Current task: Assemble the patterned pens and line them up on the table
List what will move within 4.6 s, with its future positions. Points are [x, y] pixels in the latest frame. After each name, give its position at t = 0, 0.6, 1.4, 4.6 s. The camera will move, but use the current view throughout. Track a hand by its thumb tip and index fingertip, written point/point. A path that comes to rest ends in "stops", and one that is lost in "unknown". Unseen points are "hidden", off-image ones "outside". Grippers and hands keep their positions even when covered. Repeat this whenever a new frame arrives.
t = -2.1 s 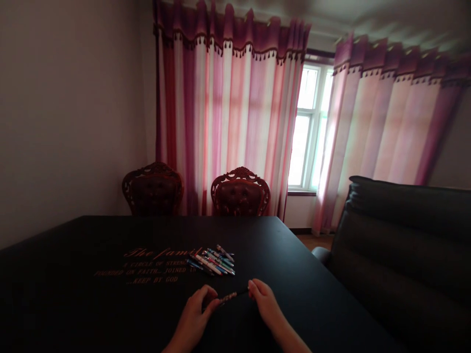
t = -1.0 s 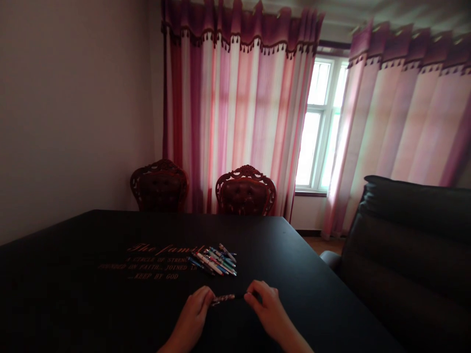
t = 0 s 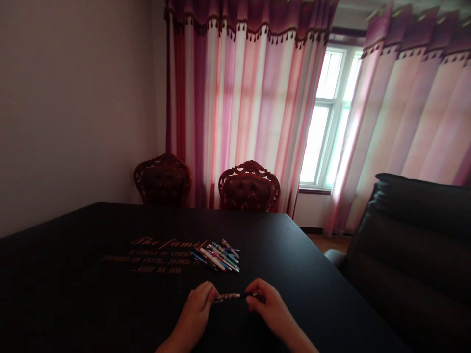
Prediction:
dark patterned pen barrel: [224, 296] [216, 287] [215, 295] [212, 291]
thin ink refill: hidden [242, 288] [241, 310] [230, 294]
black pen grip sleeve: [248, 294] [262, 287] [252, 306] hidden
left hand: [216, 288]/[216, 306] [210, 284]/[212, 294] [210, 294]/[213, 295] unknown
right hand: [247, 294]/[247, 298] [258, 290]/[255, 290] [249, 308]/[247, 307] unknown

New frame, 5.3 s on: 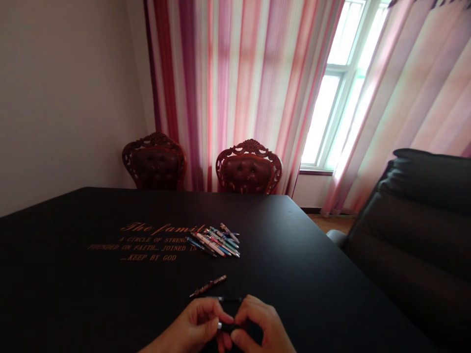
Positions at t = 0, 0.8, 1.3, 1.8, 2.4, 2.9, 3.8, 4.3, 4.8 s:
black pen grip sleeve: [229, 328] [226, 323] hidden hidden [233, 315] [232, 314] [227, 303] [219, 318] [219, 318]
white pen tip section: [220, 326] hidden hidden hidden [241, 320] [243, 319] [241, 309] [255, 283] [253, 288]
left hand: [223, 323]/[230, 324] [223, 315]/[228, 320] [232, 337]/[231, 332] [232, 319]/[233, 322] [235, 306]/[229, 318] [232, 301]/[228, 315] [227, 296]/[215, 318] [220, 287]/[210, 307] [206, 287]/[209, 283]
right hand: [231, 331]/[238, 339] [228, 331]/[237, 336] [235, 324]/[236, 340] [241, 318]/[248, 337] [242, 320]/[248, 331] [243, 320]/[247, 327] [243, 308]/[244, 312] [257, 287]/[261, 289] [261, 282]/[259, 290]

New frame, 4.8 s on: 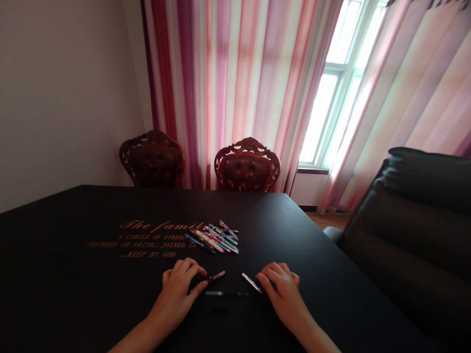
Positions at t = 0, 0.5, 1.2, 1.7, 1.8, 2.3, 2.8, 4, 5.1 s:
dark patterned pen barrel: [210, 278] [194, 279] [206, 279] stops
black pen grip sleeve: [219, 310] [219, 310] [219, 310] [219, 310] [219, 310] [219, 310] [218, 310] [222, 306] [226, 301]
white pen tip section: [252, 282] [237, 308] [237, 308] [237, 308] [237, 308] [237, 308] [237, 308] [240, 303] [244, 300]
left hand: [205, 282]/[209, 278] [190, 272]/[192, 274] [188, 263]/[189, 274] [194, 269]/[198, 271] [201, 283]/[204, 284] [202, 292]/[202, 283] [212, 308]/[217, 308] [220, 310]/[220, 308] [221, 301]/[216, 303]
right hand: [260, 277]/[258, 284] [273, 267]/[269, 273] [253, 289]/[251, 293] [269, 273]/[265, 285] [267, 275]/[265, 289] [260, 284]/[260, 291] [251, 308]/[249, 310] [252, 302]/[254, 306] [251, 304]/[254, 303]

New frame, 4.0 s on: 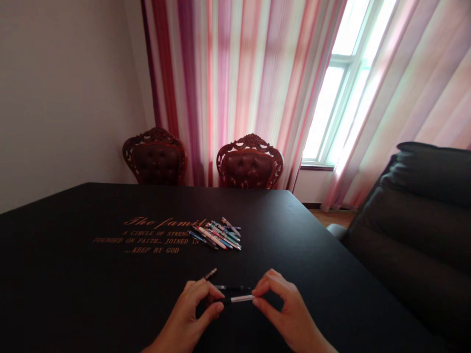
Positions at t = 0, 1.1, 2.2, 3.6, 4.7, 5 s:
black pen grip sleeve: [224, 301] [229, 297] [230, 311] [232, 318] [233, 325] [232, 328]
white pen tip section: [243, 298] [246, 296] [247, 309] [242, 317] hidden hidden
left hand: [223, 305]/[223, 303] [223, 297]/[218, 298] [229, 312]/[218, 312] [230, 324]/[221, 319] [230, 330]/[221, 324] [228, 331]/[222, 326]
right hand: [254, 298]/[256, 301] [254, 299]/[257, 299] [250, 312]/[258, 313] [242, 319]/[253, 322] [241, 327]/[246, 330] [239, 330]/[244, 333]

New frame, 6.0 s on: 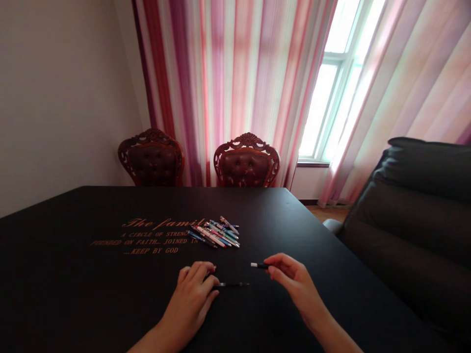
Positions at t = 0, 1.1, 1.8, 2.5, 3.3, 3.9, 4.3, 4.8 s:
dark patterned pen barrel: [200, 279] [200, 279] [200, 279] [208, 278] [212, 283] [221, 293] stops
thin ink refill: [230, 284] [228, 282] [226, 293] [243, 268] [239, 276] hidden hidden hidden
black pen grip sleeve: [264, 266] [260, 274] [243, 291] [261, 270] [259, 274] [246, 290] stops
white pen tip section: [255, 265] [250, 277] [234, 292] [252, 269] [250, 274] hidden hidden hidden
left hand: [211, 291]/[220, 288] [211, 285]/[212, 290] [217, 295]/[219, 296] [204, 281]/[208, 280] [209, 286]/[213, 286] [215, 300]/[219, 297] stops
right hand: [268, 266]/[265, 265] [264, 274]/[260, 273] [249, 293]/[246, 288] [264, 271]/[262, 268] [264, 275]/[260, 271] [252, 285]/[254, 295] [251, 284]/[255, 301] [252, 287]/[256, 299]

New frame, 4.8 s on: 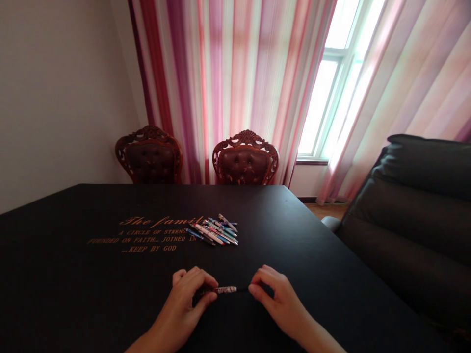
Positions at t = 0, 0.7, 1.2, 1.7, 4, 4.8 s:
dark patterned pen barrel: [220, 289] [221, 294] [217, 280] [220, 279] [324, 296] [324, 296]
black pen grip sleeve: [244, 288] [245, 294] [249, 282] [249, 283] [345, 325] hidden
left hand: [215, 295]/[217, 294] [210, 299]/[221, 300] [208, 283]/[210, 267] [205, 268]/[214, 273] [204, 270]/[212, 280] [203, 268]/[212, 281]
right hand: [250, 284]/[255, 297] [249, 277]/[260, 312] [252, 275]/[253, 297] [252, 279]/[256, 295] unknown

